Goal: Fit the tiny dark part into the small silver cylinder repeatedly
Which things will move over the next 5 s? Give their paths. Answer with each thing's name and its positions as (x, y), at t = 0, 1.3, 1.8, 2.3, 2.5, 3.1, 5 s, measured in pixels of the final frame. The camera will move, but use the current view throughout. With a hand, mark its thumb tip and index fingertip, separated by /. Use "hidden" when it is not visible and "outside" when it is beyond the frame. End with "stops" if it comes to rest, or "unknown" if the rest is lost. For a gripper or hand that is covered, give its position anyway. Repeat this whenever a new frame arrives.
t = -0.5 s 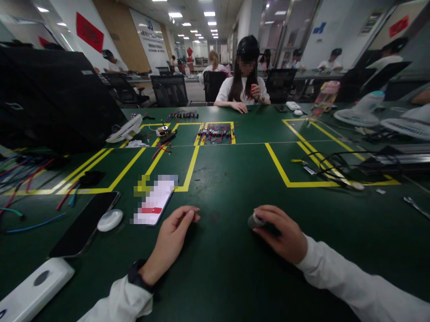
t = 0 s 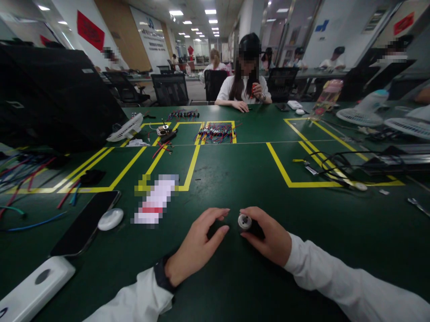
small silver cylinder: (245, 221) (257, 215) (389, 209) (397, 207) (397, 207) (397, 207) hidden
tiny dark part: (245, 220) hidden (233, 226) (233, 226) (233, 226) hidden hidden
left hand: (226, 226)/(232, 213) (234, 228)/(243, 224) (197, 217)/(203, 214) (197, 217)/(201, 216) stops
right hand: (248, 234)/(243, 211) (259, 224)/(258, 204) (367, 206)/(385, 203) (313, 215)/(319, 193) (249, 245)/(239, 219) (277, 211)/(269, 204) unknown

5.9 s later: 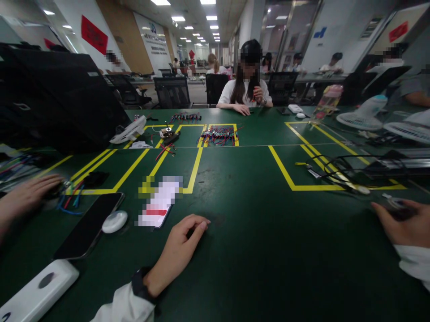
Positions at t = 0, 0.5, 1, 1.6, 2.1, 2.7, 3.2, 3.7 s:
small silver cylinder: hidden (252, 214) (253, 214) (252, 216) (252, 217) (378, 210) (381, 210) hidden
tiny dark part: hidden hidden (253, 212) (251, 215) (245, 219) (239, 224) stops
left hand: (204, 223)/(209, 225) (202, 223)/(207, 223) (234, 218)/(236, 210) (239, 206)/(243, 205) (238, 224)/(245, 219) (202, 216)/(206, 208) (204, 218)/(207, 209) (206, 219)/(209, 209)

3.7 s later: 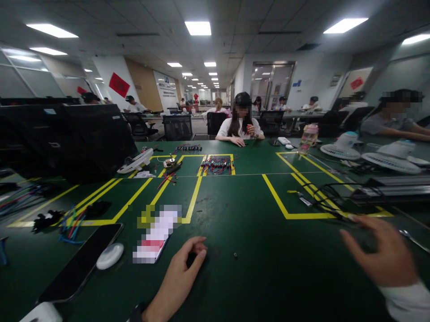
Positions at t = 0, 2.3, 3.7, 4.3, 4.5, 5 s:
small silver cylinder: hidden hidden (239, 250) (241, 258) stops
tiny dark part: (235, 255) hidden (240, 246) (241, 251) (240, 250) hidden
left hand: (204, 250)/(207, 240) (203, 252)/(207, 245) (238, 259)/(240, 240) (239, 263)/(239, 242) (240, 263)/(240, 244) (242, 266)/(240, 255)

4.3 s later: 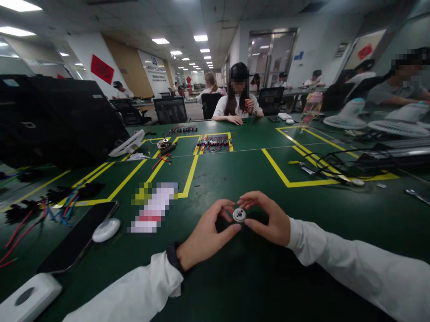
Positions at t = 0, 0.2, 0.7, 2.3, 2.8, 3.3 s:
small silver cylinder: (239, 216) (237, 216) (238, 219) hidden hidden (385, 213)
left hand: (237, 225)/(237, 206) (238, 226)/(238, 209) (241, 229)/(238, 219) (229, 214)/(236, 213) (229, 216)/(235, 215) (222, 208)/(229, 206)
right hand: (246, 221)/(241, 199) (242, 212)/(237, 207) (241, 216)/(237, 213) unknown

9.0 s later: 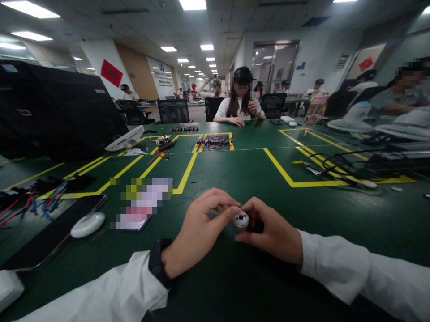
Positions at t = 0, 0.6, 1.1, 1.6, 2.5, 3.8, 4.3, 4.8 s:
small silver cylinder: (241, 221) (242, 222) hidden hidden hidden hidden hidden (313, 196)
tiny dark part: (240, 216) (229, 222) (222, 226) hidden hidden hidden hidden hidden
left hand: (236, 208)/(238, 209) (224, 225)/(233, 222) (215, 209)/(222, 212) (230, 222)/(234, 213) (220, 203)/(226, 202) stops

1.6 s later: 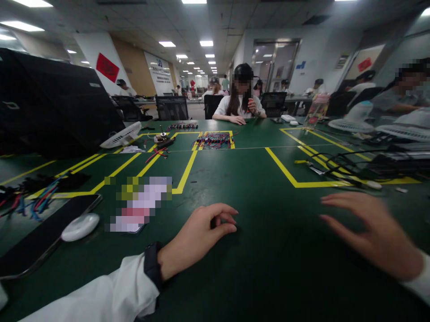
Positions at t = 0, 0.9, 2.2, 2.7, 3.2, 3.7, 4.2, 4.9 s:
small silver cylinder: hidden hidden hidden hidden (321, 197) (254, 217) (260, 217) (344, 189)
tiny dark part: hidden hidden hidden hidden hidden (255, 212) (249, 216) (241, 221)
left hand: (235, 224)/(238, 215) (224, 204)/(229, 203) (224, 205)/(229, 205) (224, 204)/(228, 205) (225, 205)/(229, 205) (241, 212)/(247, 203) (245, 209)/(251, 209) (213, 210)/(221, 210)

